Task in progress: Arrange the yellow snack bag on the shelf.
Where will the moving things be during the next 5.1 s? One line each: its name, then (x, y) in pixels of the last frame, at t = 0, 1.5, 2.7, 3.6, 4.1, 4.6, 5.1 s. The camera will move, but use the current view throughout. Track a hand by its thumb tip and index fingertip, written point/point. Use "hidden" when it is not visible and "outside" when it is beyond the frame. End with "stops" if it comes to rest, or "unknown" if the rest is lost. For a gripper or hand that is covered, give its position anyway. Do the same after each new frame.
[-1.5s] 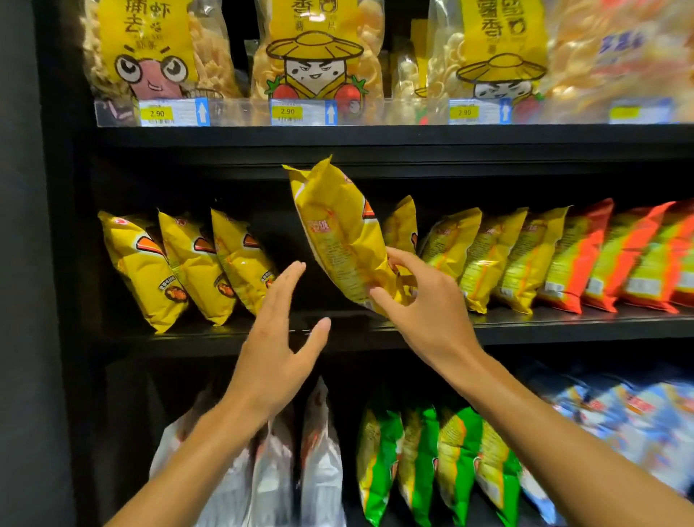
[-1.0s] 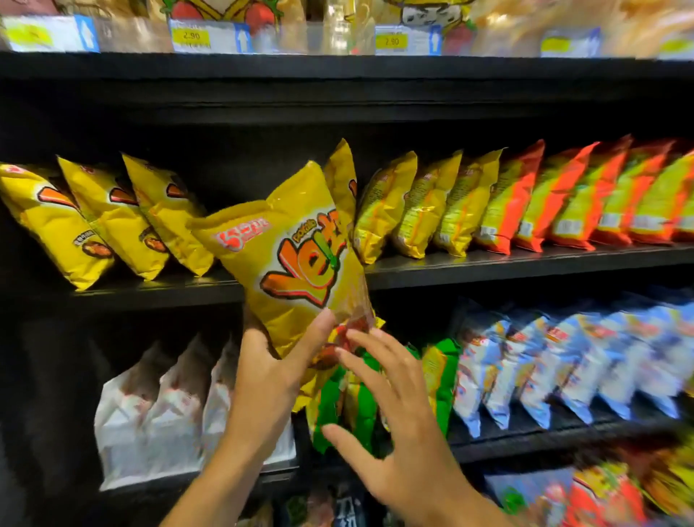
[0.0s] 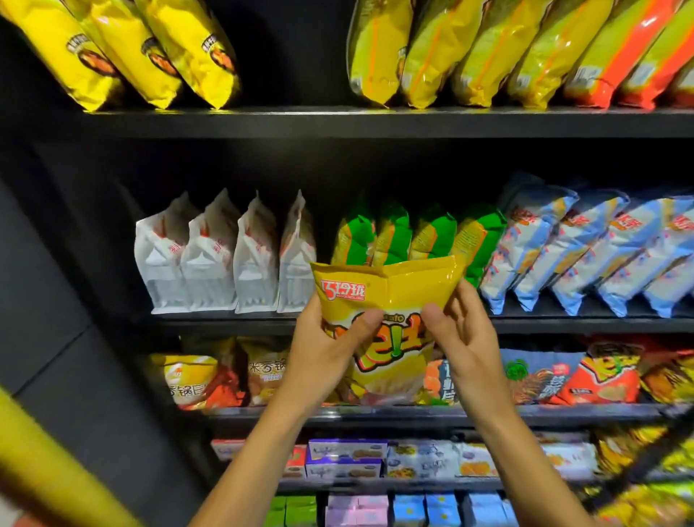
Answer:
yellow potato snack bag: (386, 326) (386, 388) (402, 338) (381, 318) (342, 321) (349, 299) (399, 304)
left hand: (376, 314)/(362, 290) (364, 318)/(364, 329) (378, 378)/(378, 317) (380, 397)/(345, 303) (304, 308)/(321, 291) (312, 300)/(311, 274) (371, 368)/(368, 280)
right hand: (416, 301)/(431, 263) (406, 344)/(392, 331) (459, 279)/(447, 263) (408, 302)/(413, 279) (442, 313)/(383, 288) (356, 369)/(365, 295) (433, 308)/(399, 315)

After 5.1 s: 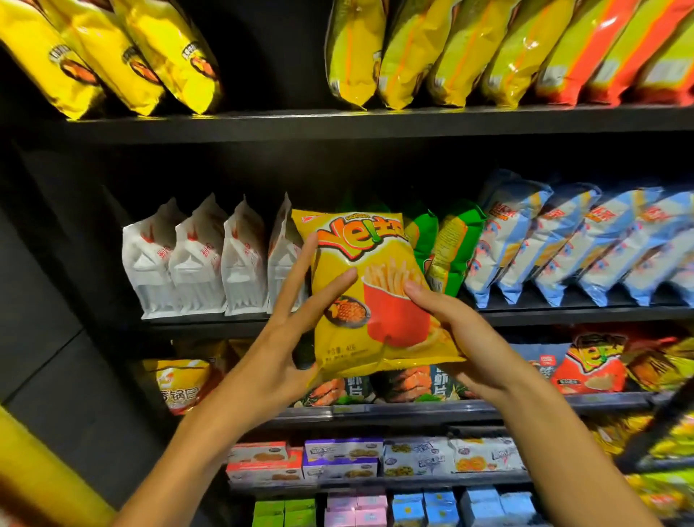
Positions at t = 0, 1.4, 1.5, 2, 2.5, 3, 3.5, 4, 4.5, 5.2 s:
yellow potato snack bag: (374, 296) (372, 361) (371, 364) (387, 343) (314, 159) hidden outside outside (93, 150) (93, 150)
yellow potato snack bag: (173, 52) (173, 52) (173, 52) (173, 52) (173, 52) (173, 52) (173, 52) (173, 52) (173, 52) outside
left hand: (351, 359)/(345, 274) (342, 351)/(347, 314) (334, 341)/(346, 312) (303, 300)/(350, 286) (316, 264)/(320, 164) (240, 55)/outside (290, 39)/outside (311, 74)/(264, 11) (176, 76)/(157, 30) (134, 90)/(130, 68)
right hand: (402, 296)/(376, 306) (435, 310)/(391, 309) (432, 320)/(391, 303) (444, 323)/(403, 290) (356, 201)/(347, 139) (265, 65)/outside (354, 50)/(373, 5) (351, 61)/(365, 23) (328, 61)/(334, 10) (164, 60)/(194, 33)

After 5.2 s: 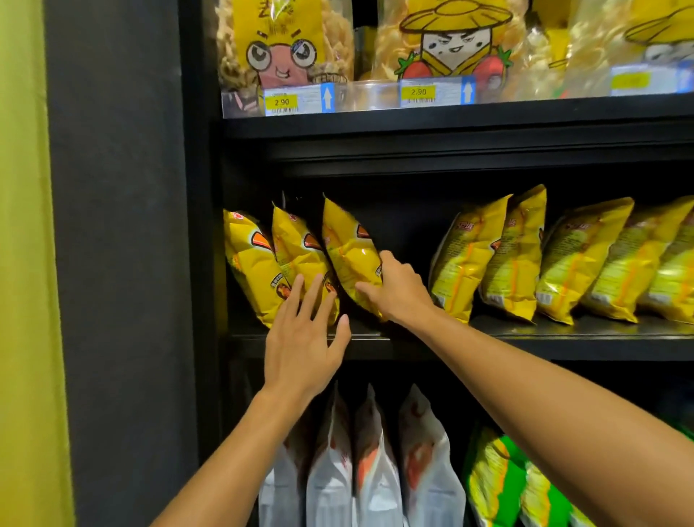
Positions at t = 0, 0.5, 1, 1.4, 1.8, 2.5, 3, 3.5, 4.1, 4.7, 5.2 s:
yellow potato snack bag: (354, 255) (475, 273) (449, 511) outside outside outside outside outside outside outside outside
left hand: (344, 314)/(329, 291) (370, 343)/(359, 298) outside outside outside outside outside outside outside outside outside
right hand: (354, 283)/(376, 261) (495, 352)/(522, 266) outside outside outside outside outside outside outside outside outside

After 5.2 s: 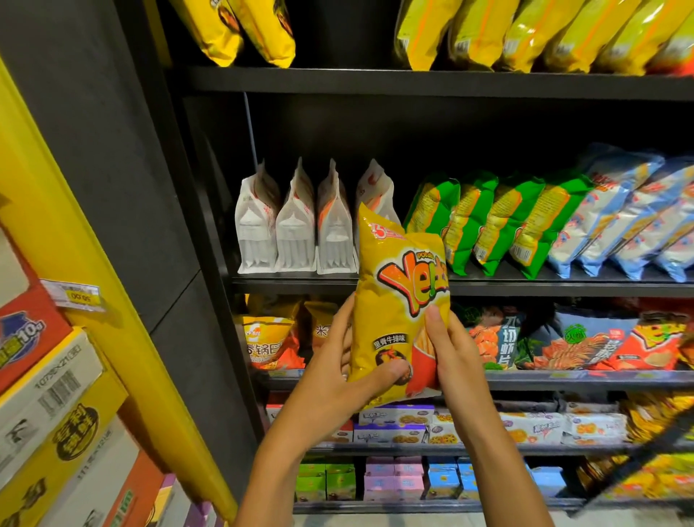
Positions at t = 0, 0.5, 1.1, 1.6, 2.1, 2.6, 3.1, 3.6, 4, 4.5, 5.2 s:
yellow potato snack bag: (399, 306) (356, 314) (419, 303) (395, 318) (399, 314) (374, 312) (385, 294) (407, 128) outside outside outside
left hand: (408, 367)/(371, 294) (318, 311)/(324, 303) (353, 320)/(353, 284) (398, 361)/(379, 298) (398, 345)/(374, 287) (340, 301)/(351, 281) (331, 279)/(354, 285) (430, 141)/(405, 93) outside outside (383, 49)/outside
right hand: (429, 311)/(411, 303) (460, 309)/(400, 294) (462, 315)/(458, 285) (448, 308)/(435, 280) (426, 302)/(426, 297) (406, 300)/(401, 283) (450, 268)/(420, 265) (449, 143)/(433, 117) (481, 36)/outside outside (425, 20)/outside

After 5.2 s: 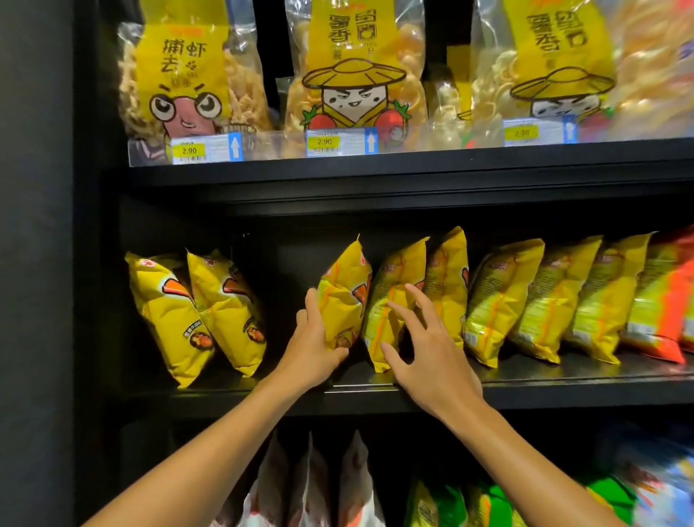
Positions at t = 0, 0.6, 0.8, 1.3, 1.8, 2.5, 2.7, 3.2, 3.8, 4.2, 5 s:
yellow potato snack bag: (343, 296) (334, 351) stops
yellow potato snack bag: (228, 312) (228, 312) (228, 312) (221, 303) (278, 290) outside outside outside outside outside outside
left hand: (348, 349)/(311, 286) (292, 335)/(270, 283) (222, 348)/(211, 308) (213, 352)/(202, 309) (222, 368)/(207, 317) outside outside outside outside outside outside
right hand: (379, 340)/(390, 295) (377, 337)/(381, 295) (275, 350)/(274, 295) (225, 335)/(254, 302) (295, 348)/(323, 275) outside outside outside outside outside outside

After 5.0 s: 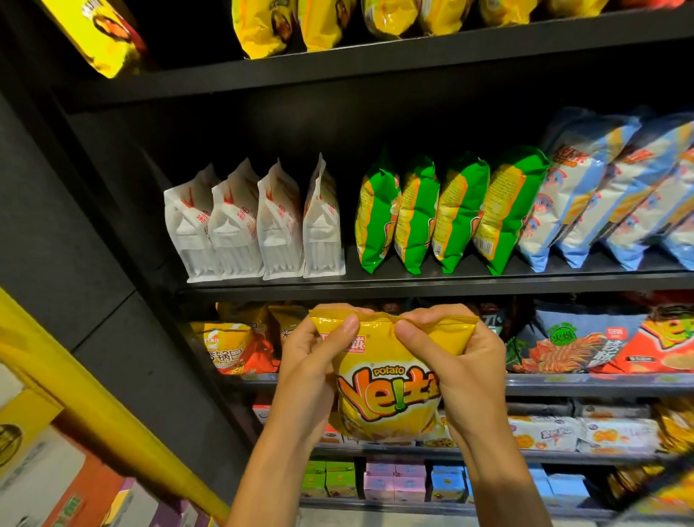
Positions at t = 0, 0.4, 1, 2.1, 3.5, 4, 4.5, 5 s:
yellow potato snack bag: (388, 375) (372, 368) (329, 302) (269, 281) (254, 264) (250, 253) (201, 165) outside
left hand: (358, 315)/(364, 311) (334, 300)/(346, 303) (257, 269)/(277, 242) (238, 320)/(258, 276) (223, 261)/(242, 252) (229, 268)/(235, 244) (180, 207)/(185, 165) outside
right hand: (402, 332)/(416, 320) (443, 296)/(407, 295) (345, 289)/(362, 272) (285, 296)/(305, 269) (323, 295)/(299, 287) (320, 273)/(316, 249) (235, 188)/(257, 144) outside

